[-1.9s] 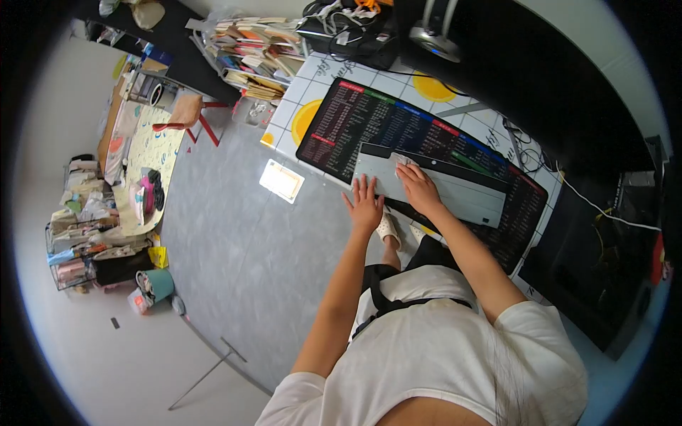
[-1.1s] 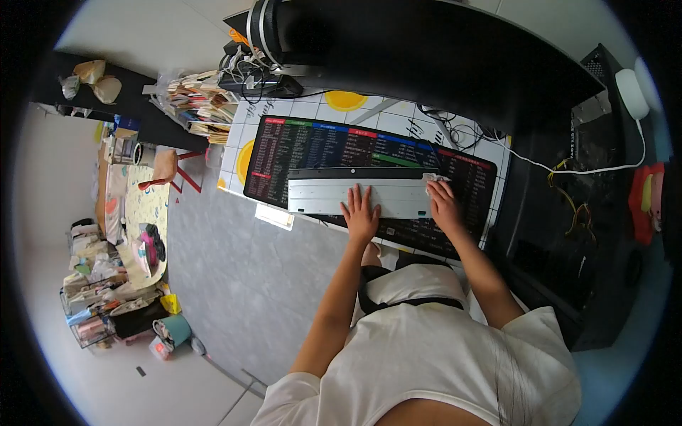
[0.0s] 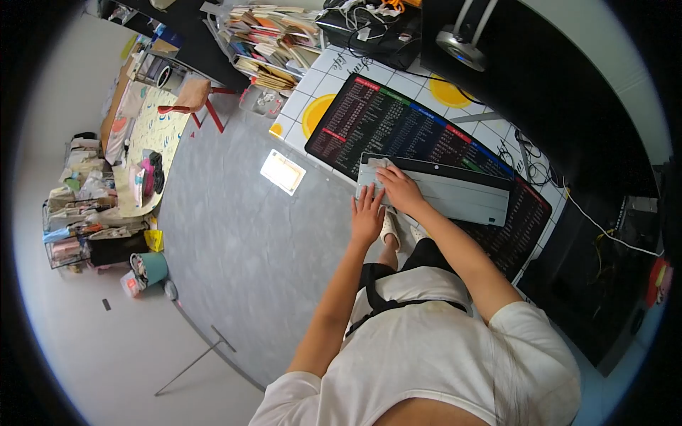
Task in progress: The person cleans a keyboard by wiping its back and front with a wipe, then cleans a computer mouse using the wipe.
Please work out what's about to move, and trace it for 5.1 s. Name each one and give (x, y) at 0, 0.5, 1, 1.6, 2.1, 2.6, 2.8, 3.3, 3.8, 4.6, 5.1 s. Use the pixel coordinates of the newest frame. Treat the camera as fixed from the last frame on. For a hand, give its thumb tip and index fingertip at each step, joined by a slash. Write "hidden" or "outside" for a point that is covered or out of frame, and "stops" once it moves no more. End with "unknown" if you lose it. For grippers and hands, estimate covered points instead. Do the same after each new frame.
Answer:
white wipe: (378, 164) (391, 166) (480, 183) (506, 188) (455, 176) (355, 169) (353, 176) (350, 175) (365, 172) (377, 174) (360, 178)
left hand: (386, 208)/(384, 189) (388, 208)/(383, 189) (436, 212)/(434, 191) (438, 211)/(437, 192) unknown
right hand: (390, 189)/(382, 175) (404, 190)/(394, 177) (479, 202)/(478, 191) (502, 202)/(503, 195) (451, 198)/(454, 185) (374, 190)/(364, 179) (373, 195)/(362, 183) (371, 196)/(360, 184) (382, 196)/(370, 181) (386, 202)/(379, 185) (375, 204)/(366, 189)

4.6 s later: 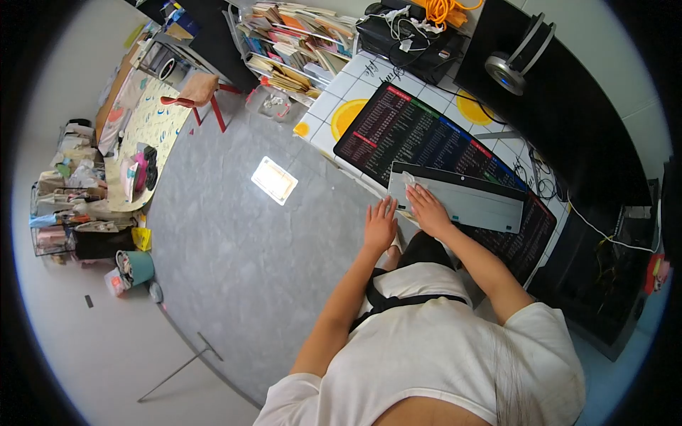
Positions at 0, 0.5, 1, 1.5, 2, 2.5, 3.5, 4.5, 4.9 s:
white wipe: (409, 181) (393, 183) (418, 184) (436, 181) (433, 193) (406, 183) (427, 191) (434, 189) (468, 197)
left hand: (397, 221)/(397, 200) (393, 219)/(393, 201) (393, 221)/(393, 201) (392, 222)/(393, 201) (393, 222)/(394, 202) (394, 220)/(394, 201) (400, 210)/(404, 197) (405, 211)/(407, 195) (414, 211)/(410, 193)
right hand: (416, 209)/(411, 192) (406, 211)/(398, 195) (423, 214)/(420, 195) (432, 213)/(434, 192) (431, 212)/(430, 200) (410, 203)/(406, 186) (428, 216)/(426, 195) (429, 224)/(435, 193) (469, 215)/(465, 200)

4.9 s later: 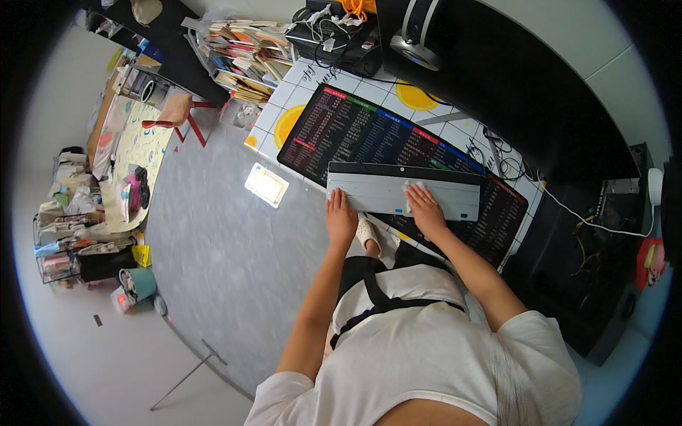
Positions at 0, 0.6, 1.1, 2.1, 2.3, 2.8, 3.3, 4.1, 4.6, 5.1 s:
white wipe: (411, 189) (401, 192) (392, 195) (416, 187) (424, 188) (433, 189) (420, 188) (448, 194) (453, 191) (434, 194)
left hand: (352, 209)/(347, 192) (369, 220)/(364, 199) (365, 223)/(364, 201) (369, 219)/(365, 200) (371, 216)/(365, 199) (373, 217)/(365, 199) (395, 224)/(392, 198) stops

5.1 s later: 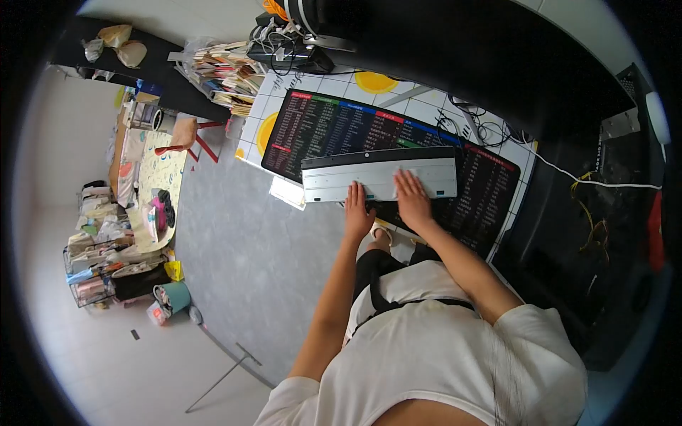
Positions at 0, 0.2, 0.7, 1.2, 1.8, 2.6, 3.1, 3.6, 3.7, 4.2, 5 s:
grey and black keyboard: (378, 175) (379, 175) (380, 174) (380, 173) (379, 174) (371, 178) (363, 177) stops
white wipe: (403, 175) (423, 176) (439, 174) (433, 167) (431, 176) (357, 187) (317, 190) (314, 193) (308, 193) stops
right hand: (403, 195)/(400, 176) (417, 194)/(416, 174) (429, 192)/(433, 173) (422, 188)/(426, 166) (425, 196)/(428, 176) (359, 208)/(352, 190) (325, 207)/(314, 193) (322, 205)/(312, 192) (316, 204)/(307, 191) (317, 211)/(307, 200) unknown

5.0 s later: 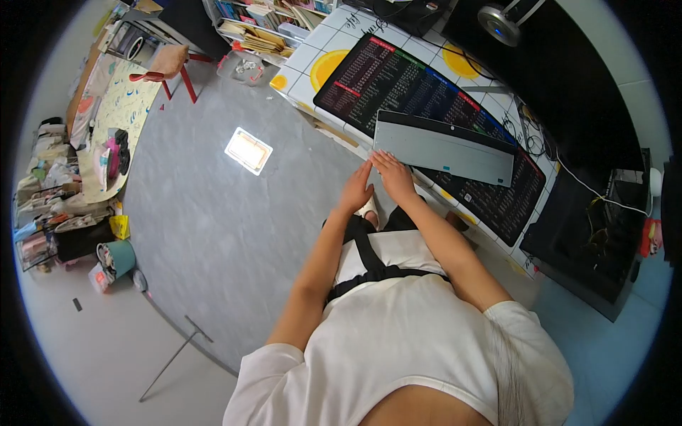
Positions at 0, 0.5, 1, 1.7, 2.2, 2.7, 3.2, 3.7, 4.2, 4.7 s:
white wipe: (378, 152) (379, 152) (380, 155) (376, 147) (395, 156) (411, 159) (407, 151) (411, 151) (415, 141) (414, 137)
left hand: (374, 187)/(372, 160) (373, 188)/(371, 159) (373, 185)/(372, 157) (375, 186)/(371, 156) (379, 185)/(371, 155) (382, 184)/(370, 154) (387, 184)/(379, 154) (383, 185)/(378, 155) (384, 176)/(380, 142) (384, 163)/(382, 130)

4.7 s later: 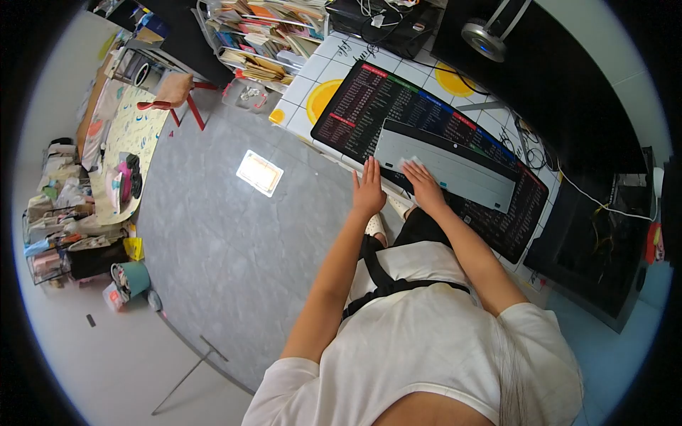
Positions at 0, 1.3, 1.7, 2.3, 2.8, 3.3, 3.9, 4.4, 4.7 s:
white wipe: (409, 164) (395, 156) (391, 155) (423, 159) (415, 164) (435, 173) (441, 180) (470, 173) (441, 171)
left hand: (382, 192)/(377, 160) (374, 190)/(378, 161) (370, 186)/(379, 159) (377, 191)/(376, 161) (376, 191)/(377, 161) (380, 191)/(377, 162) (403, 201)/(402, 170) (398, 196)/(405, 168) (397, 189)/(413, 163)
right hand: (419, 181)/(409, 167) (403, 172)/(394, 160) (396, 172)/(388, 160) (432, 177)/(421, 160) (425, 183)/(414, 170) (440, 194)/(429, 179) (448, 202)/(439, 187) (472, 194)/(470, 174) (446, 195)/(441, 176)

